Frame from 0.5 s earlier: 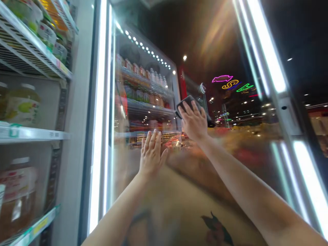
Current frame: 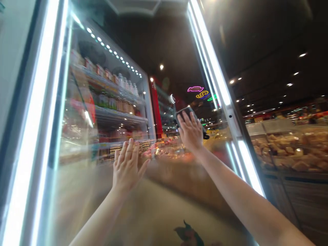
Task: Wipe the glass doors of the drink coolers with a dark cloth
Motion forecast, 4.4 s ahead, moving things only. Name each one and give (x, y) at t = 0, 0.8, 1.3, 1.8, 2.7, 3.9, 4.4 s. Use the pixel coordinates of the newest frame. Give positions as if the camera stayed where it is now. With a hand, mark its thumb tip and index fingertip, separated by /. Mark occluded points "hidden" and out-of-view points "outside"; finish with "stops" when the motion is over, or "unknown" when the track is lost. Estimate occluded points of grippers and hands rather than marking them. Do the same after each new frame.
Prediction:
dark cleaning cloth: (189, 120) (221, 118) (228, 150) (203, 151) (157, 177) (109, 160) (103, 176)
left hand: (147, 159)/(138, 142) (148, 155)/(138, 139) (150, 156)/(139, 141) (139, 173)/(133, 154) (116, 211)/(110, 189) outside/(47, 234) outside
right hand: (182, 130)/(179, 118) (216, 122)/(215, 111) (223, 156)/(223, 142) (194, 158)/(195, 144) (154, 185)/(141, 175) (100, 177)/(88, 169) (91, 194)/(77, 189)

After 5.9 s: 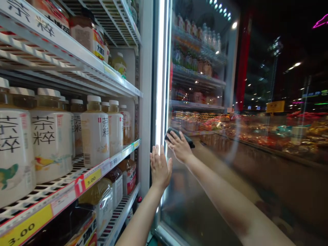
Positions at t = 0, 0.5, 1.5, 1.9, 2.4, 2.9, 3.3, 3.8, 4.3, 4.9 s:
dark cleaning cloth: (177, 138) (210, 132) (317, 139) outside outside outside outside (306, 188) (266, 174) (234, 176)
left hand: (170, 159)/(163, 146) (186, 156)/(181, 142) (209, 153)/(207, 139) (244, 165)/(249, 147) (253, 164)/(259, 146) unknown
right hand: (171, 147)/(166, 142) (202, 143)/(196, 131) (285, 150)/(292, 132) outside outside outside outside (296, 197)/(298, 183) (258, 183)/(256, 169) (229, 184)/(222, 173)

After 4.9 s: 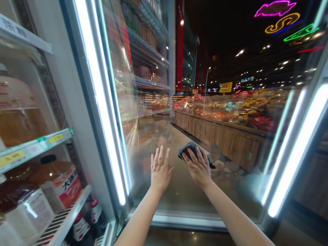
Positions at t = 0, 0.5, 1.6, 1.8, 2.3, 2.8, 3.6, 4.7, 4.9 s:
dark cleaning cloth: (194, 153) (170, 146) (144, 157) (155, 149) (140, 164) (138, 175) (194, 149) (234, 150) (214, 155)
left hand: (171, 166)/(168, 150) (156, 174)/(150, 159) (138, 185)/(127, 172) (134, 187)/(123, 173) (129, 189)/(118, 176) (129, 190)/(118, 177) (162, 175)/(161, 159) (195, 168)/(198, 153) (197, 167)/(200, 152)
right hand: (190, 161)/(184, 152) (170, 155)/(162, 146) (144, 164)/(134, 159) (151, 157)/(141, 151) (137, 172)/(127, 168) (135, 185)/(126, 183) (189, 160)/(185, 150) (223, 156)/(230, 148) (211, 162)/(209, 153)

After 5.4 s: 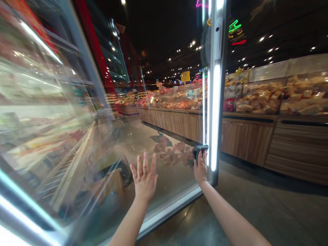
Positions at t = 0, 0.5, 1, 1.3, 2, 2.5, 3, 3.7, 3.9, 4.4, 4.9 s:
dark cleaning cloth: (200, 152) (206, 144) (205, 159) (194, 158) (156, 190) (146, 199) (130, 212) (118, 210) (93, 229) (83, 240) (72, 235)
left hand: (157, 174)/(155, 157) (158, 173)/(155, 157) (159, 189)/(157, 172) (155, 197)/(155, 175) (136, 214)/(134, 191) (123, 229)/(117, 207) outside/(94, 233) outside outside outside outside
right hand: (196, 159)/(200, 149) (206, 153)/(205, 141) (204, 166)/(207, 154) (190, 167)/(194, 156) (161, 195)/(149, 188) (150, 203)/(138, 199) (133, 217)/(117, 220) (117, 220)/(99, 222) (96, 239)/(76, 244) outside outside

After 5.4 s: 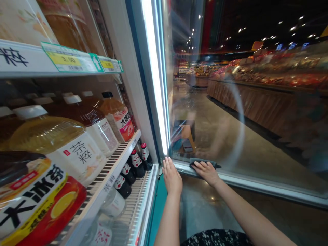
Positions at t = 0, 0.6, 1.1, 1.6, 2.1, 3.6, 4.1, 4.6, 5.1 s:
dark cleaning cloth: (202, 165) (230, 159) (232, 147) (263, 159) (286, 154) outside (311, 178) (297, 172) (298, 155)
left hand: (172, 171)/(169, 157) (188, 166)/(187, 151) (201, 164)/(205, 150) (213, 167)/(219, 152) (223, 167)/(230, 153) (240, 170)/(250, 156) (236, 169)/(244, 154) (225, 168)/(232, 153) (214, 168)/(217, 153)
right hand: (197, 167)/(189, 165) (230, 164)/(221, 157) (231, 156)/(229, 145) (260, 162)/(267, 154) (278, 157)/(290, 151) (314, 173)/outside (302, 174)/(315, 175) (293, 163)/(317, 163) (278, 159)/(291, 149)

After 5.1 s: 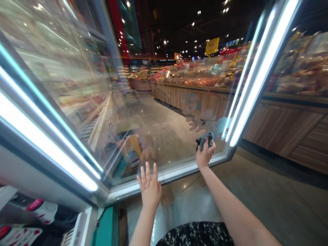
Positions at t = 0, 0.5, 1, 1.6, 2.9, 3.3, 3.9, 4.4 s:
dark cleaning cloth: (205, 141) (180, 147) (157, 163) (136, 159) (177, 177) (156, 183) (198, 169) (213, 163)
left hand: (157, 181)/(155, 165) (149, 187)/(140, 170) (137, 198)/(124, 185) (125, 204)/(109, 193) (142, 208)/(133, 190) (145, 206)/(140, 187) (169, 195)/(169, 176) (183, 186)/(186, 171)
right hand: (197, 148)/(201, 138) (178, 156)/(170, 150) (156, 169)/(147, 166) (137, 168)/(126, 164) (178, 182)/(168, 185) (152, 194)/(143, 193) (199, 173)/(190, 172) (217, 168)/(206, 162)

